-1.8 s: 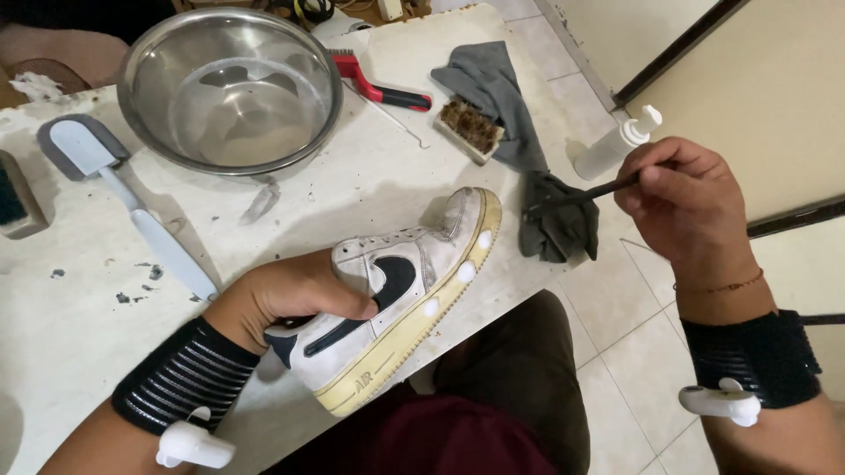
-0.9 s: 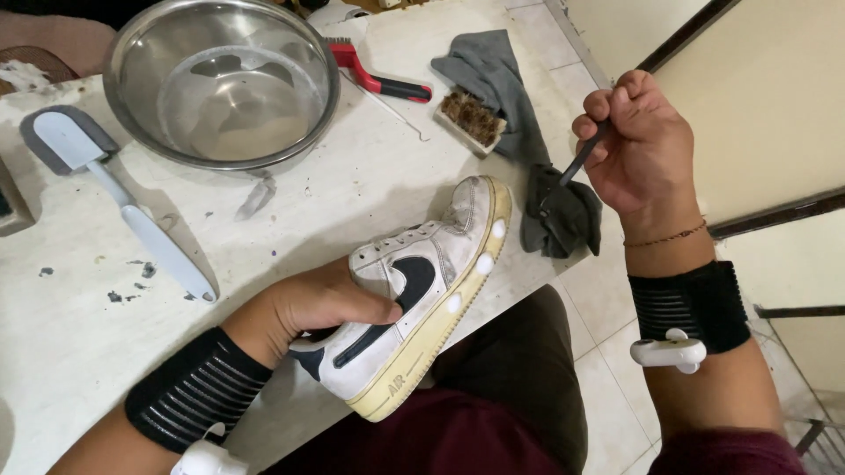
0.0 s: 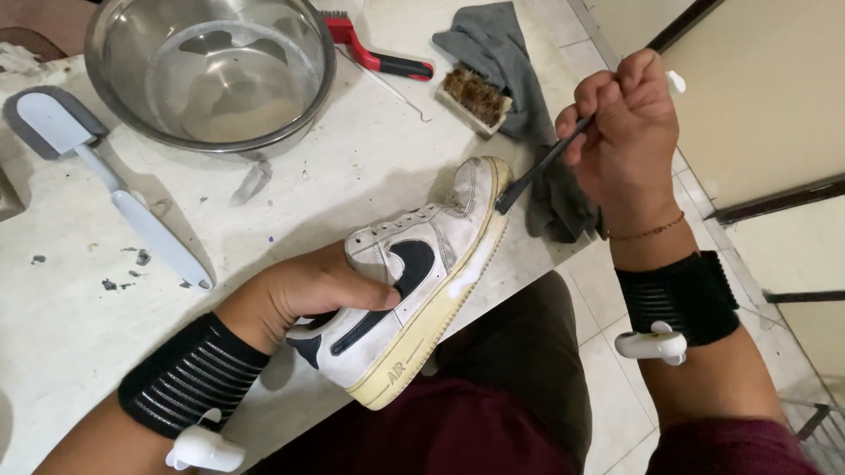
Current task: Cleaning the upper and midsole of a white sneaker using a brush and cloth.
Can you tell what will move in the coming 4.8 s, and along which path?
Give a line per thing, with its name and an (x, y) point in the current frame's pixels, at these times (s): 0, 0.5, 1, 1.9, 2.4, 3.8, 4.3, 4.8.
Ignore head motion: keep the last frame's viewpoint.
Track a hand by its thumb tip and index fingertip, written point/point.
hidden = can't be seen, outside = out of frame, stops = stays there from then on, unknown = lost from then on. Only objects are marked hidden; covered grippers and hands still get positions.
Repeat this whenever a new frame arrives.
white Nike sneaker: (409, 277) (412, 279) (411, 279) (405, 280) (409, 278) (427, 246) stops
thin black brush: (549, 158) (537, 186) (514, 229) (540, 141) (524, 194) (508, 187) (501, 216) (483, 286)
left hand: (396, 305)/(423, 280) (397, 304)/(424, 277) (397, 304)/(425, 274) (397, 306)/(424, 262) (397, 305)/(424, 275) (425, 271)/(438, 234) (427, 275)/(437, 235) (428, 275)/(446, 240)
right hand: (592, 89)/(618, 97) (581, 101)/(613, 119) (554, 134)/(593, 160) (580, 87)/(605, 80) (552, 113)/(582, 109) (546, 104)/(569, 127) (535, 138)/(559, 150) (515, 191)/(544, 214)

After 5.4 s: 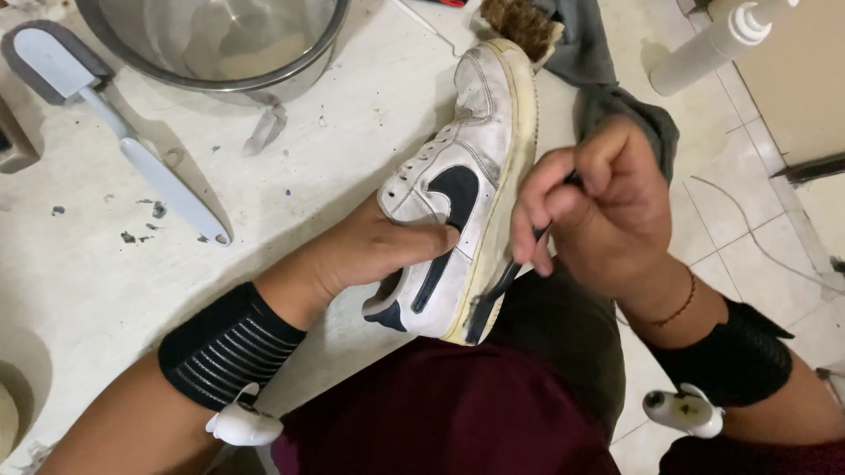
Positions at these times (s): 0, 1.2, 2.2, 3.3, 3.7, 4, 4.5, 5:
thin black brush: (516, 264) (509, 289) (518, 285) (575, 116) (573, 98) (573, 84) (529, 173) (544, 184)
right hand: (568, 149)/(607, 181) (550, 184)/(609, 217) (588, 174)/(626, 201) (656, 10)/(669, 12) outside outside (587, 47)/(624, 72) (596, 66)/(624, 86)

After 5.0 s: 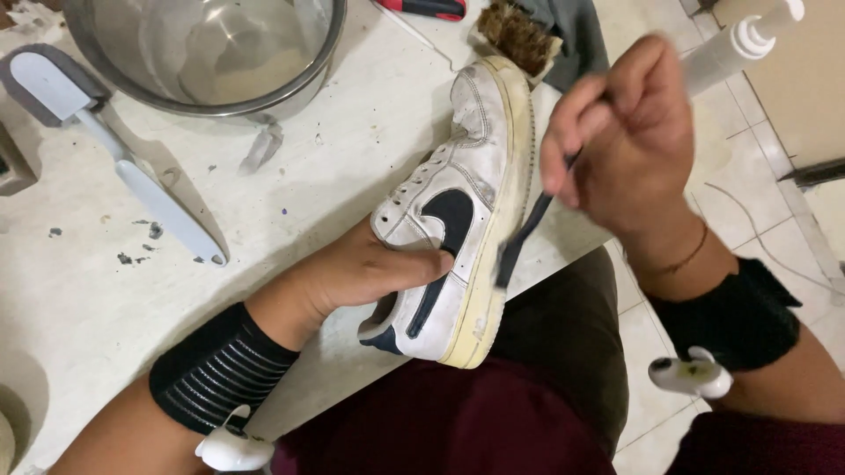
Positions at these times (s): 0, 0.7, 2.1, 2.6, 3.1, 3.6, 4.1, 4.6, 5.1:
thin black brush: (539, 211) (569, 75) (548, 59) (555, 69) (544, 119) (564, 130) (554, 142) (547, 145) (551, 132)
right hand: (591, 94)/(620, 113) outside/(631, 1) outside outside outside outside/(614, 1) outside/(598, 13) (621, 0)/outside outside

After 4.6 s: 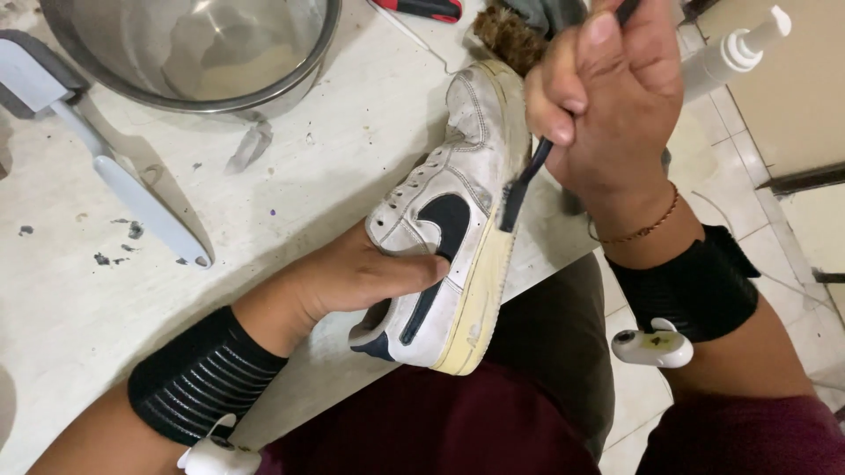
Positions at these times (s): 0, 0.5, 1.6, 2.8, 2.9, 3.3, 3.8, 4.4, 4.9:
thin black brush: (543, 152) (546, 138) (557, 93) (529, 31) (540, 56) (548, 118) (545, 156) (526, 216) (498, 236)
left hand: (447, 264)/(476, 233) (447, 264)/(478, 231) (447, 267)/(471, 224) (445, 269)/(463, 214) (446, 268)/(467, 215) (446, 268)/(464, 220) (450, 265)/(478, 224) (450, 262)/(475, 217) (454, 261)/(465, 248)
right hand: (620, 9)/outside outside/(615, 4) (589, 6)/outside outside outside outside/(598, 4) (609, 22)/(605, 27) (567, 88)/(577, 72) (525, 123)/(531, 126)

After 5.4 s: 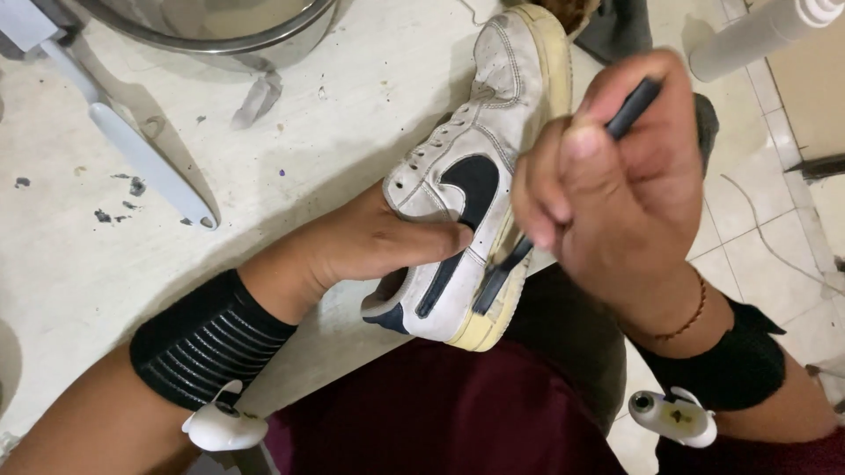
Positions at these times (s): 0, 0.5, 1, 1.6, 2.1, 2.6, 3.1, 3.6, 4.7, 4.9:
thin black brush: (520, 248) (543, 269) (579, 262) (588, 209) (600, 199) (621, 170) (613, 166) (605, 180) (674, 19) (636, 17)
left hand: (476, 234)/(485, 227) (475, 235)/(501, 203) (478, 237)/(508, 204) (474, 236)/(507, 203) (475, 235)/(502, 190) (475, 237)/(506, 195) (475, 238)/(503, 195) (472, 235)/(498, 197) (469, 236)/(502, 199) (465, 237)/(495, 196)
right hand: (564, 137)/(569, 148) (594, 165)/(610, 165) (668, 149)/(671, 147) (668, 104)/(672, 113) (694, 80)/(690, 78) (736, 46)/(727, 42) (704, 40)/(703, 36) (693, 72)/(693, 50) outside outside

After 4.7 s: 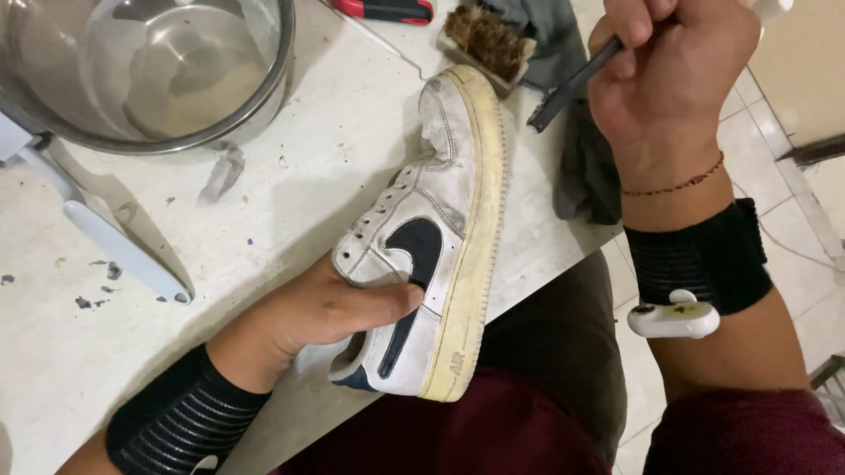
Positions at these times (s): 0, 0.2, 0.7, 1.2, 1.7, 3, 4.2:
thin black brush: (588, 70) (555, 69) (519, 67) (522, 60) (533, 92) (410, 80) (410, 80)
crumpled dark grey cloth: (588, 172) (588, 172) (588, 172) (588, 172) (588, 172) (585, 167) (465, 260)
right hand: outside/(668, 23) (610, 8)/(637, 2) outside outside (548, 14)/(560, 6) (583, 171)/(597, 126) (493, 275)/(466, 258)

